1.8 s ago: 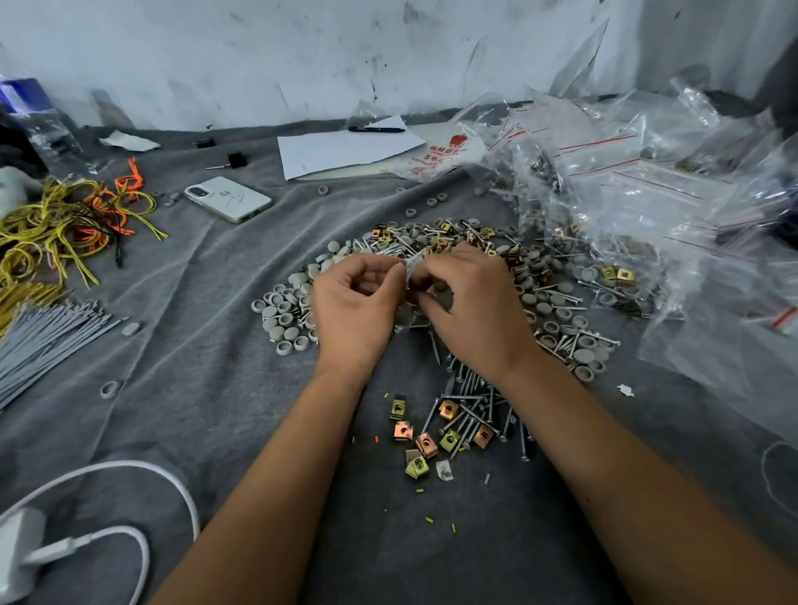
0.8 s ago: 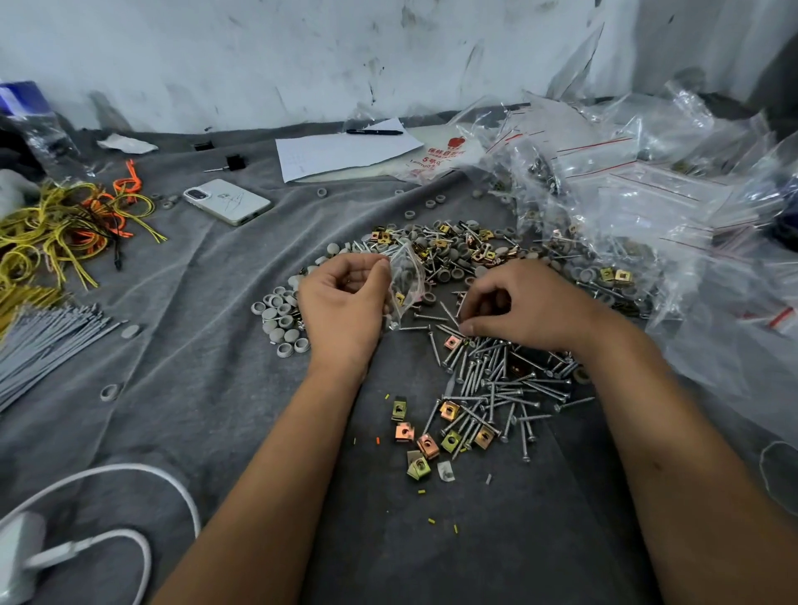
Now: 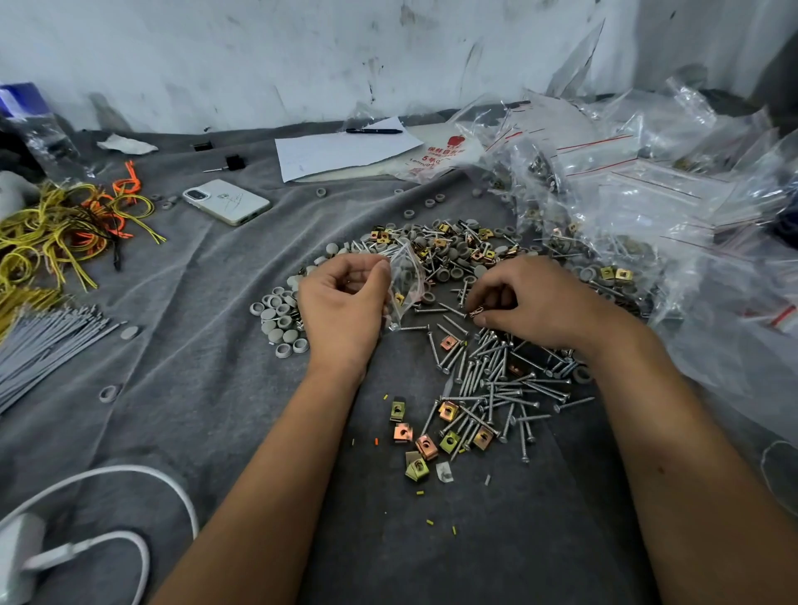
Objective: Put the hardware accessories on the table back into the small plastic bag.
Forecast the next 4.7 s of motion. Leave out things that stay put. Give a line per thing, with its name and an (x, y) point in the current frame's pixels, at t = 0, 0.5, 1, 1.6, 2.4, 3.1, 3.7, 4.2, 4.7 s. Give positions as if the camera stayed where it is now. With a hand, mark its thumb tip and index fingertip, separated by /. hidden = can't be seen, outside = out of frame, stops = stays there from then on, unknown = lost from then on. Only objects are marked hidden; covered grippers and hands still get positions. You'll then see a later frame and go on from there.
small clear zip bag with hardware: (404, 286) (412, 288) (386, 279) (385, 279) (385, 276) (407, 289) (380, 272) (383, 274) (396, 276)
left hand: (382, 265)/(386, 263) (392, 268)/(397, 265) (360, 258)/(365, 253) (361, 258)/(365, 254) (359, 260)/(364, 254) (390, 267)/(394, 267) (352, 257)/(356, 252) (353, 259)/(358, 254) (370, 263)/(375, 258)
right hand: (472, 321)/(466, 313) (439, 283)/(445, 282) (419, 295)/(414, 275) (430, 292)/(437, 290) (424, 290)/(420, 282) (422, 282)/(419, 267) (433, 272)/(428, 261) (435, 284)/(434, 270) (433, 268)/(444, 264)

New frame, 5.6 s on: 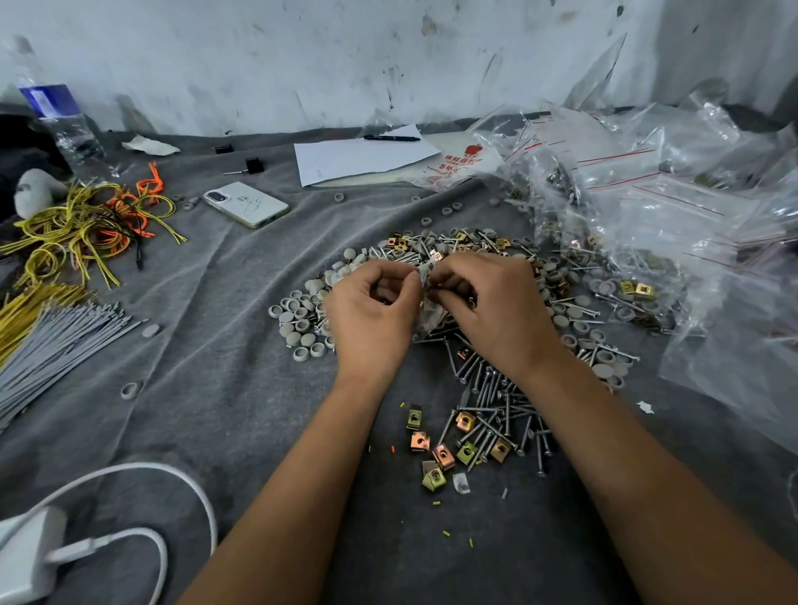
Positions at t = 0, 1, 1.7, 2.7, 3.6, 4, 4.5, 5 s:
small clear zip bag with hardware: (428, 303) (407, 280) (428, 290) (415, 283) (451, 281) (424, 268) (421, 263) (411, 268)
left hand: (412, 276)/(417, 275) (377, 267)/(383, 261) (403, 272)/(409, 272) (384, 258)/(393, 257) (424, 271)/(440, 283) (393, 256)/(410, 286) (378, 246)/(402, 284) (351, 240)/(377, 286)
right hand: (434, 291)/(432, 277) (455, 272)/(432, 255) (470, 279)/(468, 263) (432, 296)/(429, 290) (481, 208)/(487, 185) (463, 258)/(463, 292) (470, 253)/(468, 288) (444, 268)/(443, 273)

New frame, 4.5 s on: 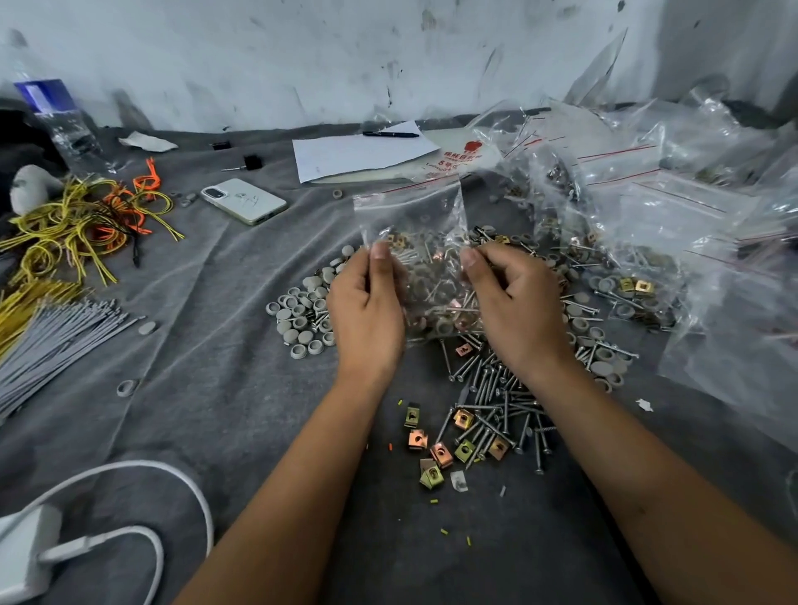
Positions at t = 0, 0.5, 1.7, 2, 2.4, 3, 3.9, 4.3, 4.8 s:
small clear zip bag with hardware: (419, 259) (409, 265) (430, 294) (432, 316) (449, 308) (438, 335) (442, 343) stops
left hand: (375, 242)/(400, 281) (349, 236)/(375, 283) (394, 252)/(412, 269) (395, 262)/(414, 274) (444, 309)/(435, 302) (430, 267)/(406, 256) (438, 284)/(433, 279) stops
right hand: (469, 249)/(467, 285) (442, 265)/(442, 270) (447, 269)/(437, 295) (447, 282)/(446, 301) (487, 248)/(476, 263) (460, 266)/(445, 274) (450, 286)/(453, 277) stops

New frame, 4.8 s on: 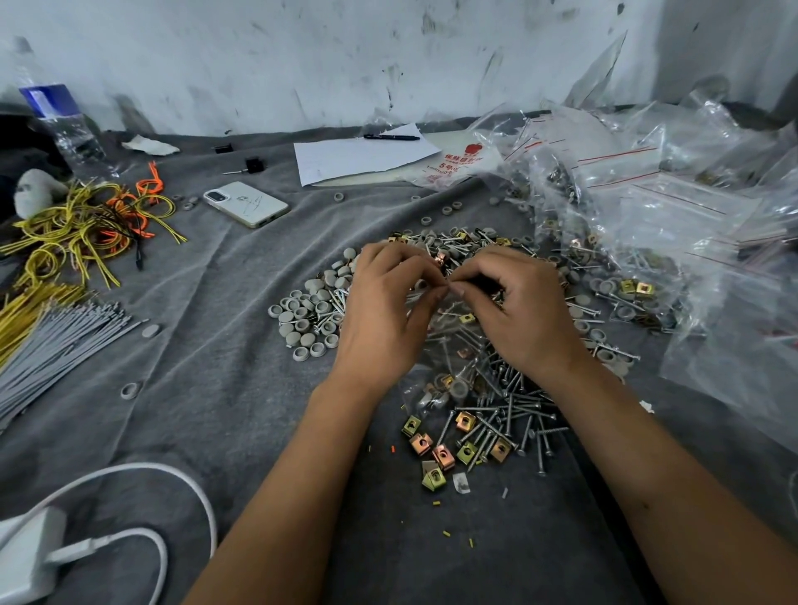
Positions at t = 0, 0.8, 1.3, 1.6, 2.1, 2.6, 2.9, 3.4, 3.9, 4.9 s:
left hand: (439, 289)/(435, 287) (440, 288)/(432, 287) (423, 288)/(421, 288) (414, 290)/(417, 290) (423, 288)/(422, 289) (425, 292)/(419, 293) (431, 296)/(429, 295) (432, 299)/(434, 298) (427, 294)/(424, 295) (422, 287)/(419, 286)
right hand: (454, 284)/(452, 279) (450, 287)/(451, 283) (462, 282)/(462, 279) (461, 285)/(460, 273) (458, 290)/(459, 278) (459, 291)/(460, 280) (445, 299)/(452, 289) (445, 299)/(449, 291) (450, 294)/(455, 285) (458, 286)/(460, 284)

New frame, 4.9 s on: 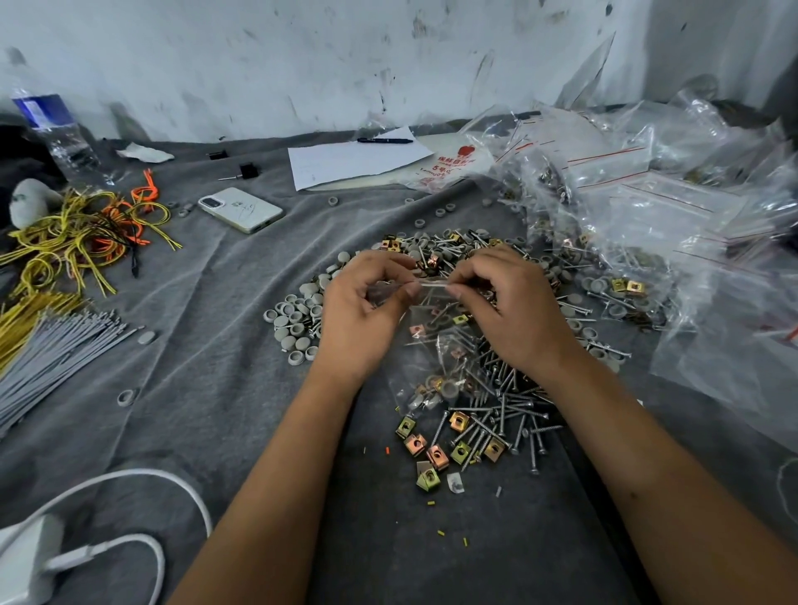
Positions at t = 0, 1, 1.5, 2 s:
small clear zip bag with hardware: (430, 346) (430, 349) (425, 347) (416, 337)
left hand: (415, 289)/(412, 288) (422, 294)/(421, 294) (419, 268)/(417, 277) (386, 258)/(387, 269)
right hand: (450, 288)/(452, 285) (443, 290)/(445, 285) (433, 307)/(432, 297) (423, 302)/(425, 315)

